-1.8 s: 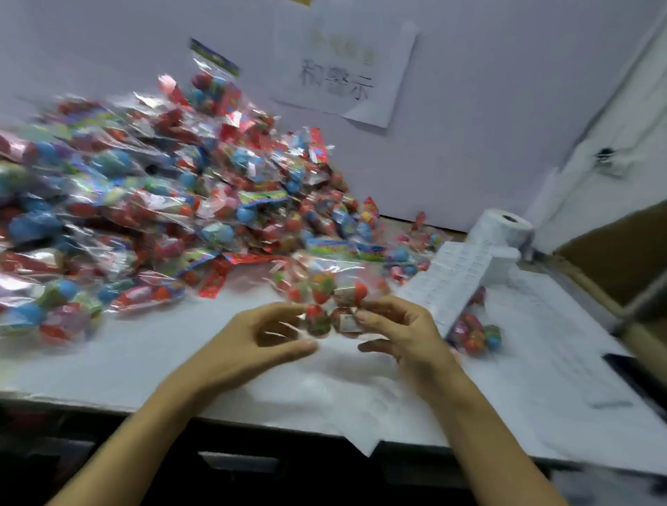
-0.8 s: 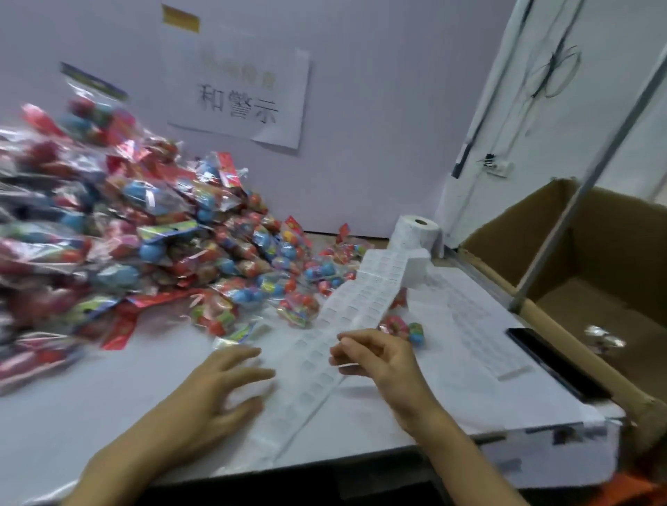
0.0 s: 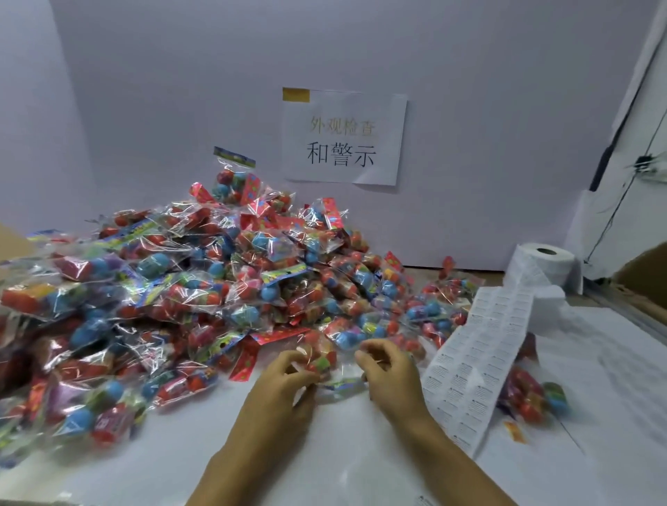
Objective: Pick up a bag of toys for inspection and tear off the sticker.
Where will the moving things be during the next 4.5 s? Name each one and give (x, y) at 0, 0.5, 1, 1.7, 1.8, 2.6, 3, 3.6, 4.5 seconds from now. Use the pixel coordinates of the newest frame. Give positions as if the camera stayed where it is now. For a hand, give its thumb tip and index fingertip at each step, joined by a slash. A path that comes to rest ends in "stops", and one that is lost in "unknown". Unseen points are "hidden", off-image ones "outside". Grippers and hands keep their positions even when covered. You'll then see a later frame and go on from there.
clear bag of red toy eggs: (325, 362) (326, 357) (322, 389) (319, 392) (317, 393) (296, 360) (298, 357) (304, 322) (307, 330)
left hand: (319, 385)/(328, 372) (307, 359)/(301, 342) (311, 366)/(317, 372) (312, 368)/(315, 375) (310, 369)/(315, 380) (283, 349)/(280, 344) (290, 346)/(284, 340) (306, 372)/(276, 331) (298, 374)/(284, 370)
right hand: (357, 352)/(357, 349) (329, 356)/(329, 348) (330, 350)/(324, 379) (323, 374)/(325, 384) (322, 372)/(324, 383) (317, 370)/(309, 378) (324, 357)/(313, 380) (354, 330)/(334, 354) (348, 343)/(350, 365)

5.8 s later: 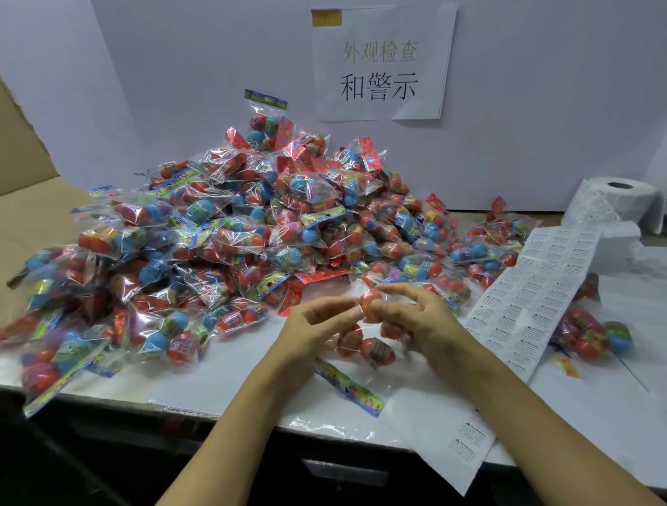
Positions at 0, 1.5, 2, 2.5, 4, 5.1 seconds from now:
clear bag of red toy eggs: (365, 344) (362, 340) (357, 295) (351, 291) (372, 298) (360, 348)
left hand: (363, 311)/(363, 303) (362, 309)/(355, 297) (347, 301)/(336, 286) (342, 306)/(341, 287) (352, 303)/(358, 289) (353, 300)/(358, 314)
right hand: (371, 304)/(370, 288) (377, 306)/(376, 310) (384, 300)/(383, 288) (392, 278)/(390, 291) (381, 281)/(372, 286) (364, 306)/(362, 321)

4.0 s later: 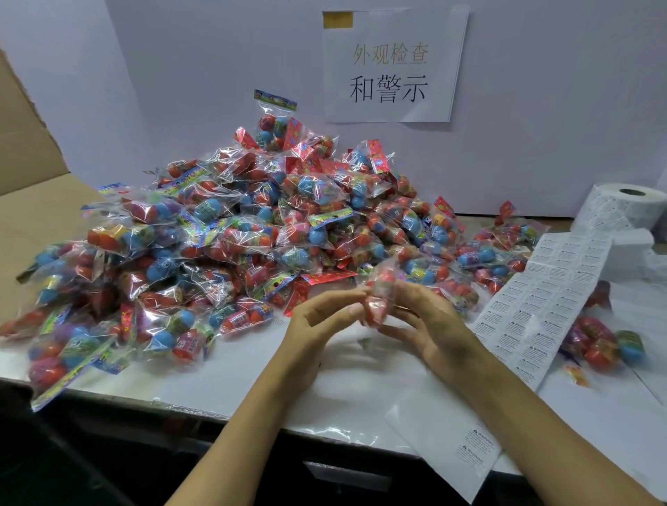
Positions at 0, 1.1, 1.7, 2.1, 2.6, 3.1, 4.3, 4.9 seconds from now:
clear bag of red toy eggs: (379, 300) (367, 351) (359, 349) (352, 338) (357, 338) (361, 338) (371, 357) (367, 339)
left hand: (360, 305)/(366, 291) (361, 303)/(365, 316) (348, 292)/(359, 304) (327, 282)/(351, 295) (348, 298)/(357, 304) (335, 288)/(357, 303) (360, 308)/(369, 321) (355, 288)/(366, 306)
right hand: (389, 284)/(379, 288) (372, 309)/(369, 323) (378, 308)/(370, 319) (398, 282)/(388, 297) (387, 296)/(379, 304) (393, 290)/(380, 302) (374, 319)/(370, 322) (396, 301)/(379, 304)

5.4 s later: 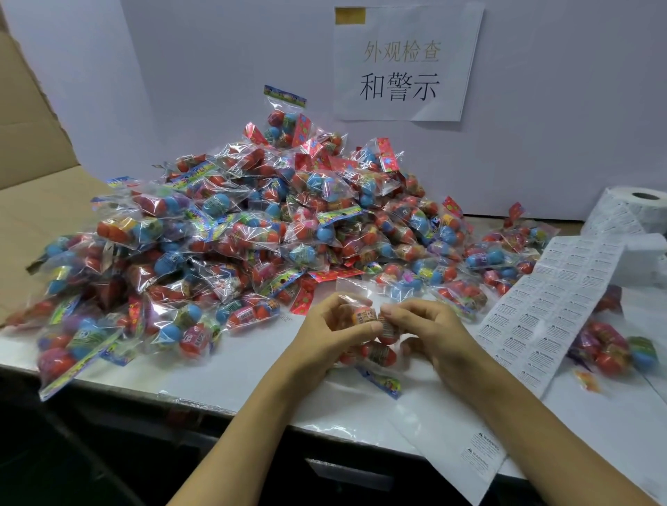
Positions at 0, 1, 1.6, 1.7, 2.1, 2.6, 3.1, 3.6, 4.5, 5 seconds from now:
clear bag of red toy eggs: (372, 341) (366, 346) (372, 356) (371, 354) (371, 354) (371, 359) (367, 355) (363, 341) (365, 370) (365, 357)
left hand: (382, 327)/(373, 309) (369, 309)/(364, 314) (370, 299)/(373, 310) (359, 298)/(370, 303) (348, 283)/(369, 301) (369, 296)/(372, 312) (364, 301)/(372, 312) (346, 284)/(369, 304) (381, 327)/(378, 322) (355, 297)/(371, 310)
right hand: (376, 309)/(378, 323) (377, 314)/(374, 327) (378, 311)/(379, 320) (381, 306)/(381, 317) (390, 295)/(377, 317) (374, 305)/(371, 319) (380, 306)/(372, 314) (392, 293)/(378, 299) (367, 316)/(369, 325) (384, 302)/(368, 312)

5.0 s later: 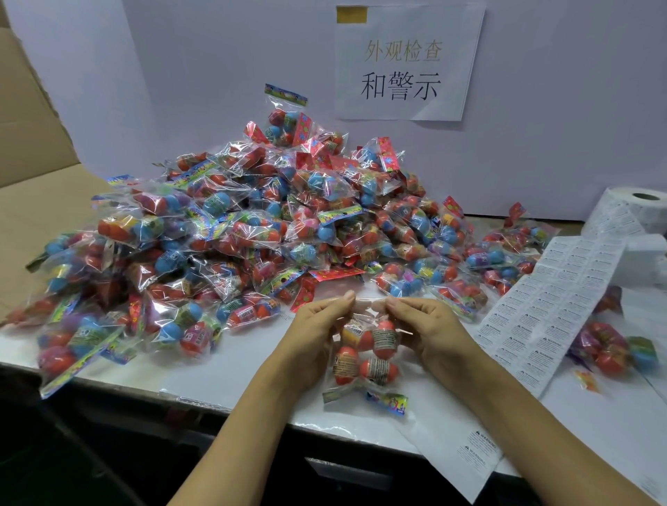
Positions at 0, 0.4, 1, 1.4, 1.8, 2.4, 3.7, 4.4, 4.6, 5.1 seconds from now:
clear bag of red toy eggs: (366, 356) (357, 330) (377, 310) (395, 333) (370, 297) (372, 297) (373, 329) (373, 328) (366, 320) (347, 309)
left hand: (356, 296)/(372, 309) (326, 283)/(350, 293) (324, 268)/(353, 296) (383, 326)/(387, 330) (357, 296)/(363, 298) (371, 318)/(350, 296) (368, 309)/(364, 301) (357, 307)/(356, 301) (348, 304)/(338, 285) (390, 325)/(381, 320)
right hand: (385, 301)/(369, 312) (397, 283)/(366, 314) (401, 300)/(390, 292) (400, 302)/(394, 280) (386, 296)/(375, 300) (374, 323)/(381, 286) (385, 308)/(380, 314) (384, 305)/(382, 313) (390, 297)/(383, 302) (437, 268)/(417, 285)

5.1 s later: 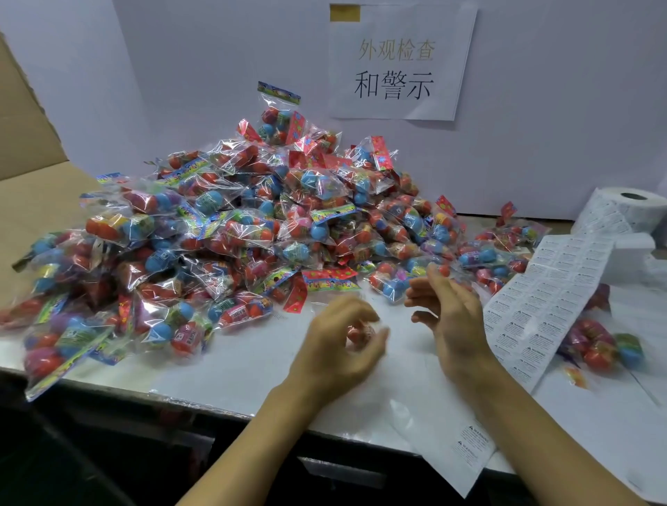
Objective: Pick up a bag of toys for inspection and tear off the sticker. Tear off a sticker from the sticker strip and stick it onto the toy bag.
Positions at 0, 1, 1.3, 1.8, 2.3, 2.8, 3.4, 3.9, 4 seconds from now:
clear bag of red toy eggs: (339, 308) (320, 291) stops
long white sticker strip: (535, 315) (527, 311) (530, 309) (526, 310) (523, 309) (526, 310) (533, 313) stops
small white sticker: hidden (394, 359) (393, 341) (378, 330) (378, 331) (390, 330) (397, 298) (371, 320) (371, 320)
left hand: (382, 324)/(373, 319) (380, 328)/(367, 310) (380, 339)/(383, 331) (371, 325)/(371, 317) (374, 326)/(371, 320) (373, 329)/(361, 292) (358, 298)/(384, 313) (363, 301)/(371, 320) (366, 306)/(372, 318)
right hand: (429, 267)/(410, 283) (423, 303)/(412, 273) (429, 291)/(432, 265) (368, 331)/(385, 326) (369, 341)/(379, 331) (386, 326)/(392, 333) (403, 290)/(410, 304) (379, 322)/(392, 320) (377, 327)/(391, 321)

